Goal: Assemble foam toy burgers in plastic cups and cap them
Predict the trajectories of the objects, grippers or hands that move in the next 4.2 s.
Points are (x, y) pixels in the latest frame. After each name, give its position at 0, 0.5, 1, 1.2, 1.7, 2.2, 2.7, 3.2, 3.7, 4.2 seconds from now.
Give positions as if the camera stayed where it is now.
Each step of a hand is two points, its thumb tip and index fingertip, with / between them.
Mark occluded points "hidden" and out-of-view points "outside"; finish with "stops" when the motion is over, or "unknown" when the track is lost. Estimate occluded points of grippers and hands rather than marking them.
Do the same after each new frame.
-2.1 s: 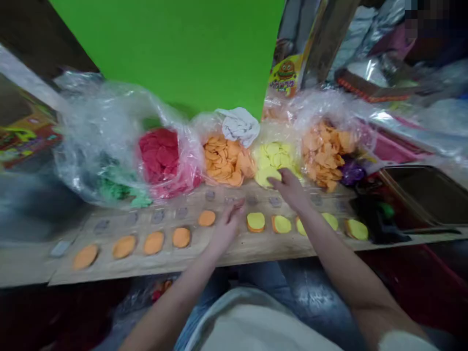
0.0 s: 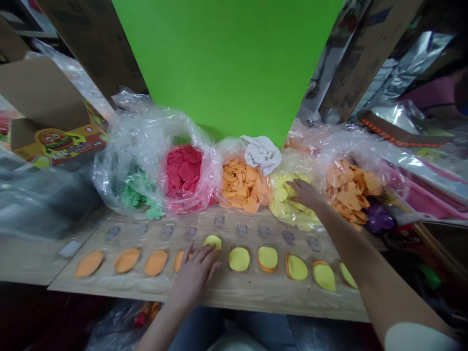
bunch of yellow foam slices: hidden hidden hidden (309, 191) (219, 262) (122, 291) (105, 298) (109, 291) (91, 283) (98, 292)
yellow foam slice: hidden hidden hidden hidden hidden hidden (143, 262) (120, 279) (121, 265) (115, 287)
left hand: (216, 265)/(221, 253) (226, 265)/(232, 257) (224, 266)/(231, 260) (236, 252)/(243, 247) (219, 269)/(222, 256) (117, 296)/(127, 276) (105, 294)/(120, 272) (101, 284)/(120, 278) (81, 278)/(98, 279) (109, 287)/(123, 276)
right hand: (292, 197)/(289, 182) (296, 197)/(287, 192) unknown

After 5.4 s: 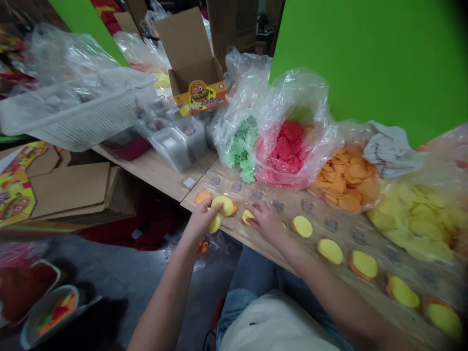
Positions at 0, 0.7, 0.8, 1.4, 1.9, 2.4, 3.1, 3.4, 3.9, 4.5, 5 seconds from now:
bunch of yellow foam slices: (220, 210) (204, 211) (202, 209) (199, 206) (212, 226) (211, 226) (207, 213) (200, 200) (206, 192) stops
left hand: (223, 204)/(224, 203) (200, 205)/(201, 198) (199, 208)/(196, 197) (194, 204)/(191, 197) (211, 220)/(213, 209) (212, 220)/(213, 209) (204, 210)/(203, 201) (198, 195)/(198, 188) (206, 202)/(208, 193) (299, 144)/(288, 130) (296, 133)/(289, 122)
right hand: (251, 217)/(248, 210) (232, 207)/(230, 206) (229, 207)/(226, 205) (237, 201)/(239, 202) (230, 205)/(230, 206) (226, 205)/(226, 205) (213, 205)/(214, 197) (207, 193)/(206, 191) (267, 200)/(263, 196) (342, 189)/(333, 184) (342, 190)/(334, 186)

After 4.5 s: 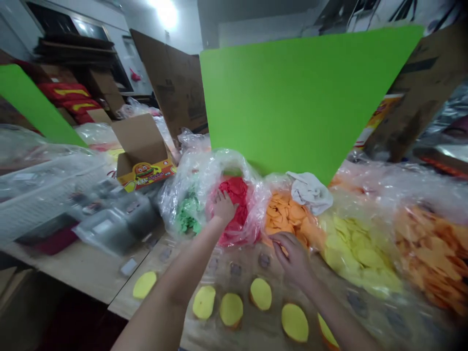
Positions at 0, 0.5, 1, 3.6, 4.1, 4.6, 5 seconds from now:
bunch of red foam slices: hidden hidden hidden (240, 182) (243, 196) (287, 255) (303, 323)
left hand: (239, 201)/(229, 190) (237, 190)/(229, 182) (212, 194)/(208, 196) unknown
right hand: (276, 243)/(269, 239) (279, 242)/(272, 239) (242, 223)/(244, 223) (239, 186)/(239, 174) (243, 186)/(243, 185) (292, 238)/(289, 227) (303, 306)/(302, 268)

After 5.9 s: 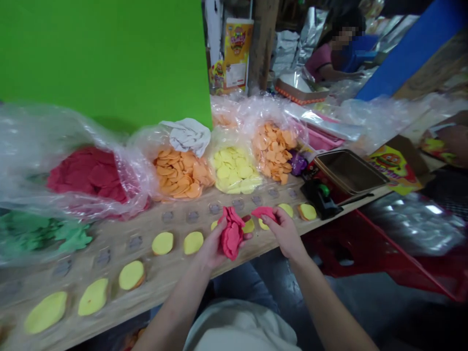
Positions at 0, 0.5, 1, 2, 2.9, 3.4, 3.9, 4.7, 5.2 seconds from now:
bunch of red foam slices: (232, 232) (263, 236) (263, 238) (256, 231) (248, 232) (250, 237) (250, 238) (247, 236) (244, 233)
red foam slice: (263, 213) (298, 221) (309, 207) stops
red foam slice: hidden hidden hidden (271, 216) (261, 215) (292, 200) (283, 207) stops
left hand: (228, 219)/(243, 221) (262, 223)/(274, 226) (261, 225)/(274, 227) (259, 224)/(259, 217) (252, 225)/(253, 218) (251, 225)/(250, 221) (251, 226)/(250, 222) (244, 220)/(250, 221) (247, 220)/(248, 214)
right hand: (264, 217)/(264, 216) (305, 215)/(302, 211) (307, 218)/(304, 210) (279, 216)/(273, 223) (270, 213)/(260, 217) (295, 210)/(293, 205) (284, 219)/(284, 208) (282, 218)/(280, 209) (253, 229)/(249, 212)

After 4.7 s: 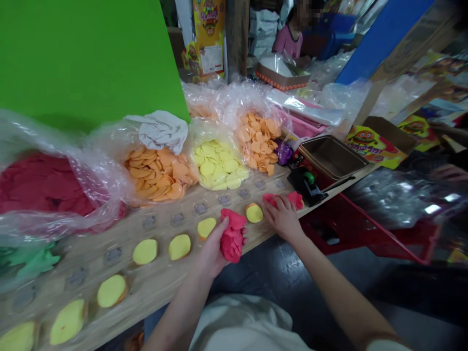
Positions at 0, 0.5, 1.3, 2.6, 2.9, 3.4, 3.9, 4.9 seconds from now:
bunch of red foam slices: (233, 236) (228, 234) (224, 238) (224, 245) (226, 246) (224, 250) (220, 250) (225, 256)
left hand: (228, 220)/(235, 219) (230, 220)/(232, 213) (225, 226)/(228, 226) (226, 230)/(229, 229) (229, 232)/(230, 231) (226, 235)/(228, 234) (222, 235)/(224, 233) (232, 242)/(234, 240)
right hand: (269, 211)/(267, 202) (237, 229)/(232, 211) (252, 210)/(246, 215) (252, 225)/(248, 218) (267, 218)/(263, 210) (259, 217)/(257, 207) (258, 221)/(259, 213) (239, 228)/(236, 226)

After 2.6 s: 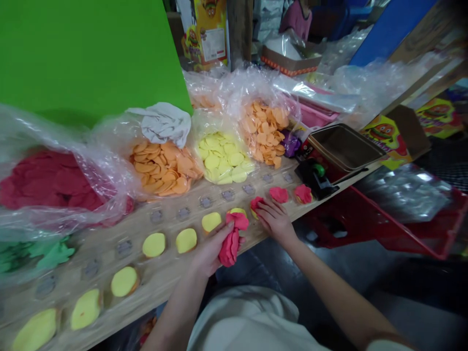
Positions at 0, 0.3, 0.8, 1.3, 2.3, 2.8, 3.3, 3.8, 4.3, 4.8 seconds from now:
bunch of red foam slices: (232, 239) (233, 240) (232, 244) (228, 244) (233, 249) (219, 264) (236, 270) (207, 249) (193, 258) (172, 274)
red foam slice: hidden hidden hidden hidden (244, 228) (233, 216) stops
left hand: (234, 224)/(236, 223) (236, 226)/(238, 225) (234, 229)/(235, 228) (230, 229)/(231, 227) (240, 236)/(242, 234) (226, 241)/(225, 229) (244, 248)/(234, 223) (204, 239)/(206, 230) (188, 244)/(195, 240) (172, 257)/(178, 245)
right hand: (260, 218)/(255, 212) (275, 212)/(271, 203) (266, 210)/(264, 201) (265, 215)/(266, 207) (247, 221)/(244, 220) (237, 231)/(231, 220) (244, 235)/(240, 222) (205, 232)/(203, 224) (208, 225)/(207, 223) (208, 217)/(207, 207)

